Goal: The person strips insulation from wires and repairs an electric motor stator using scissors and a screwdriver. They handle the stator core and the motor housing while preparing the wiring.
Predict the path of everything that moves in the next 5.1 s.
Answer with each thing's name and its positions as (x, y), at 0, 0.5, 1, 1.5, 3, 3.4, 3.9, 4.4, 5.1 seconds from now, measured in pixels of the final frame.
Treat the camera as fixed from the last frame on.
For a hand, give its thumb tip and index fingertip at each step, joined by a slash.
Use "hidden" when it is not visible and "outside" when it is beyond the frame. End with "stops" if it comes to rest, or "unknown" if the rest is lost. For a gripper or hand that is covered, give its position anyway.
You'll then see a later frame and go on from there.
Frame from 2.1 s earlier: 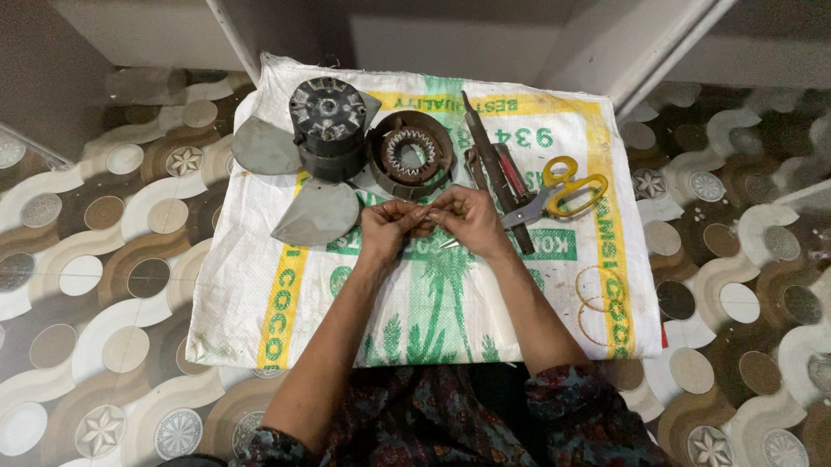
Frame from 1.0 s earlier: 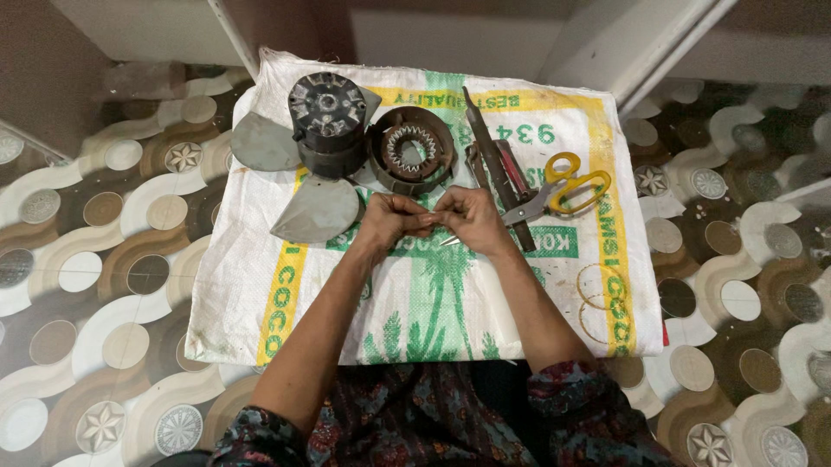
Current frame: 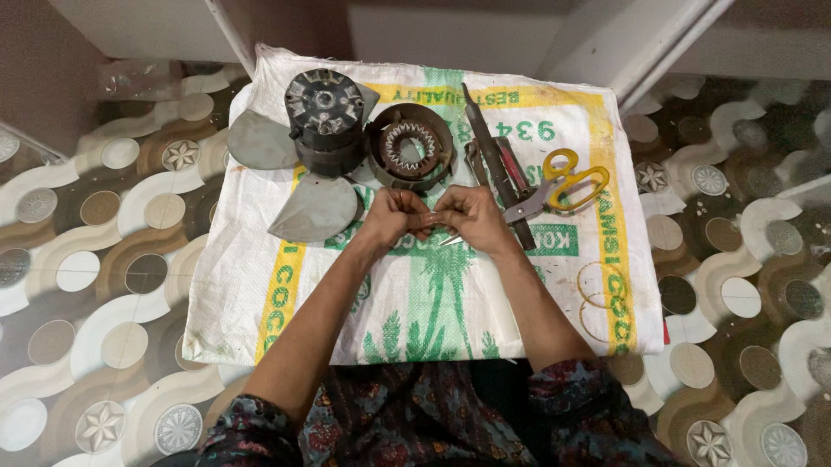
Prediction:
left hand: (433, 216)/(427, 217) (430, 209)/(428, 212) (434, 201)/(434, 204) (435, 211)/(435, 211) (445, 208)/(437, 213) (447, 202)/(441, 211) (441, 198)/(442, 200) (432, 209)/(430, 205) (433, 207)/(434, 207)
right hand: (437, 215)/(436, 214) (437, 214)/(435, 207) (443, 209)/(444, 207) (445, 211)/(445, 209) (447, 211)/(446, 209) (450, 206)/(452, 207) (451, 201)/(451, 199) (447, 209)/(446, 206) (446, 213)/(445, 213)

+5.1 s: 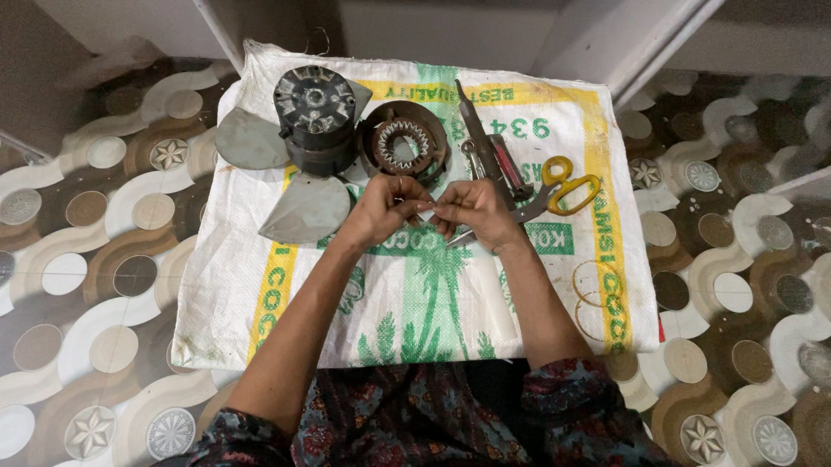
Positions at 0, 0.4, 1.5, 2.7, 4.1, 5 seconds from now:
yellow-handled scissors: (539, 205) (539, 205) (539, 205) (535, 224) (521, 210) (523, 206)
left hand: (426, 205)/(427, 205) (429, 205)/(433, 207) (429, 203)/(424, 202) (413, 244)/(413, 226) (419, 246)/(424, 222) (424, 248)/(424, 233)
right hand: (439, 211)/(438, 211) (440, 217)/(439, 215) (437, 213)/(437, 212) (457, 234)/(458, 230) (451, 215)/(443, 214) (453, 218)/(443, 218)

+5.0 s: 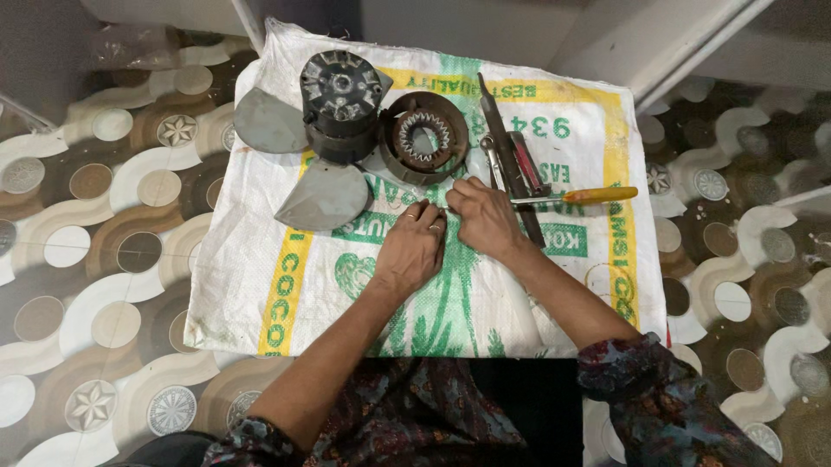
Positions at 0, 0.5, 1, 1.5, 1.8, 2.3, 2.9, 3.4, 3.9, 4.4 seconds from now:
left hand: (439, 237)/(439, 222) (440, 239)/(439, 223) (438, 234)/(435, 213) (438, 235)/(433, 213) (437, 233)/(437, 206) (430, 229)/(419, 183) (429, 226)/(421, 187) (428, 230)/(425, 176) (430, 216)/(432, 198) (442, 203)/(442, 201)
right hand: (468, 209)/(459, 208) (467, 209)/(456, 204) (462, 201)/(459, 201) (457, 201)/(460, 203) (469, 203)/(460, 207) (469, 206)/(458, 208) (468, 210)/(455, 211) (446, 222)/(443, 208) (452, 206)/(445, 203) (454, 201)/(453, 186)

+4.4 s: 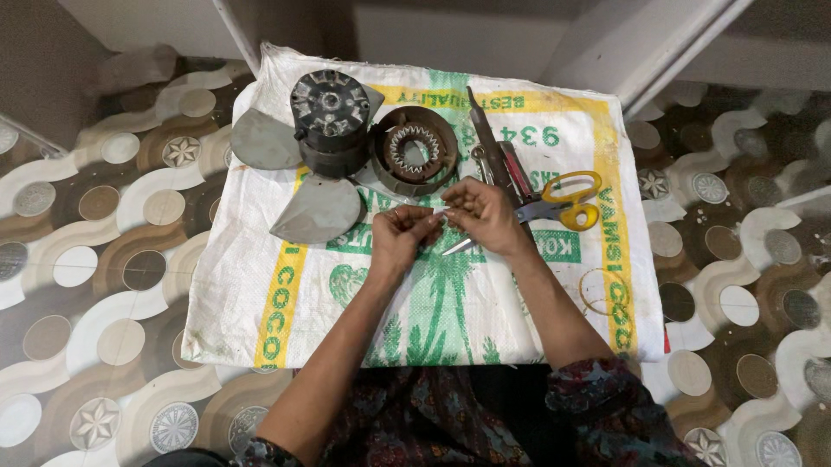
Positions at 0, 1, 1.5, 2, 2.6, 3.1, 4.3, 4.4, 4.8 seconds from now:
left hand: (436, 218)/(435, 216) (429, 212)/(430, 206) (430, 220)/(430, 213) (431, 219)/(432, 217) (432, 225)/(430, 220) (442, 213)/(443, 208) (431, 200)/(434, 199) (432, 201)/(435, 198) (434, 192)/(434, 192)
right hand: (447, 215)/(446, 201) (445, 221)/(440, 203) (447, 227)/(444, 215) (443, 230)/(446, 224) (444, 232)/(446, 227) (446, 220)/(447, 217) (441, 215)/(439, 203) (441, 215)/(439, 204) (442, 208)/(441, 203)

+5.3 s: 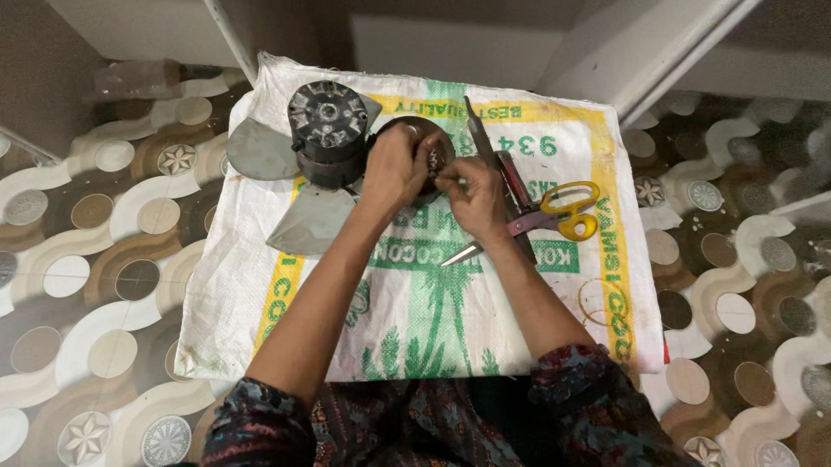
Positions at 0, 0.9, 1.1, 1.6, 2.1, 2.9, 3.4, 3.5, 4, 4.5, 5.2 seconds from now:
stator in round brown housing: (415, 158) (432, 177) (429, 182) stops
left hand: (428, 139)/(419, 150) (461, 149)/(457, 122) (462, 156)/(448, 145) stops
right hand: (440, 179)/(442, 180) (452, 203)/(448, 203) (447, 202)/(445, 207) (448, 208)/(444, 204) (446, 211)/(444, 207) (443, 213)/(447, 204) (444, 211)/(446, 209) (439, 210)/(447, 212) (436, 212)/(446, 209) (444, 205)/(456, 202) (444, 214)/(456, 207)

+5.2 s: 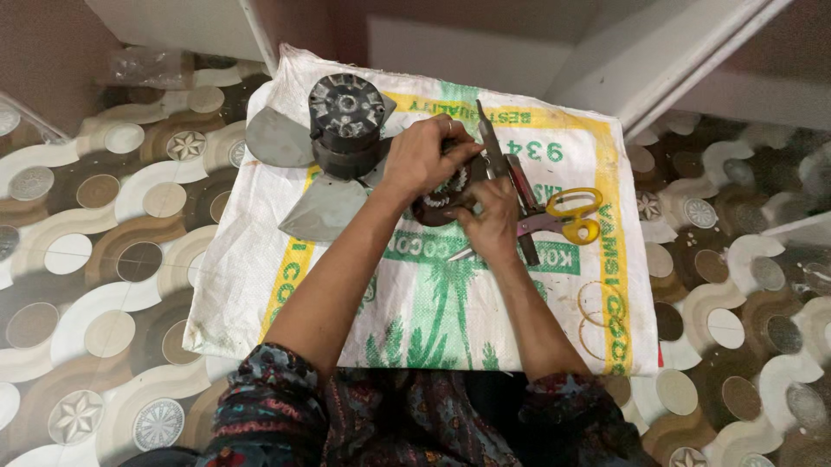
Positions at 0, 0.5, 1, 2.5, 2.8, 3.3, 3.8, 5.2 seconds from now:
thin metal screwdriver: hidden hidden hidden hidden hidden (483, 175) (469, 198) (461, 205)
left hand: (479, 148)/(461, 141) (478, 150)/(464, 142) (479, 150)/(465, 141) (477, 151)/(461, 145) (474, 154)/(460, 147) (460, 143)/(448, 129) (469, 144)/(451, 130) (470, 137)/(455, 123)
right hand: (453, 211)/(466, 205) (448, 209)/(455, 203) (448, 209)/(454, 206) (447, 208)/(453, 203) (448, 210)/(452, 204) (484, 198)/(480, 189) (458, 208)/(473, 205) (479, 219)/(471, 215)

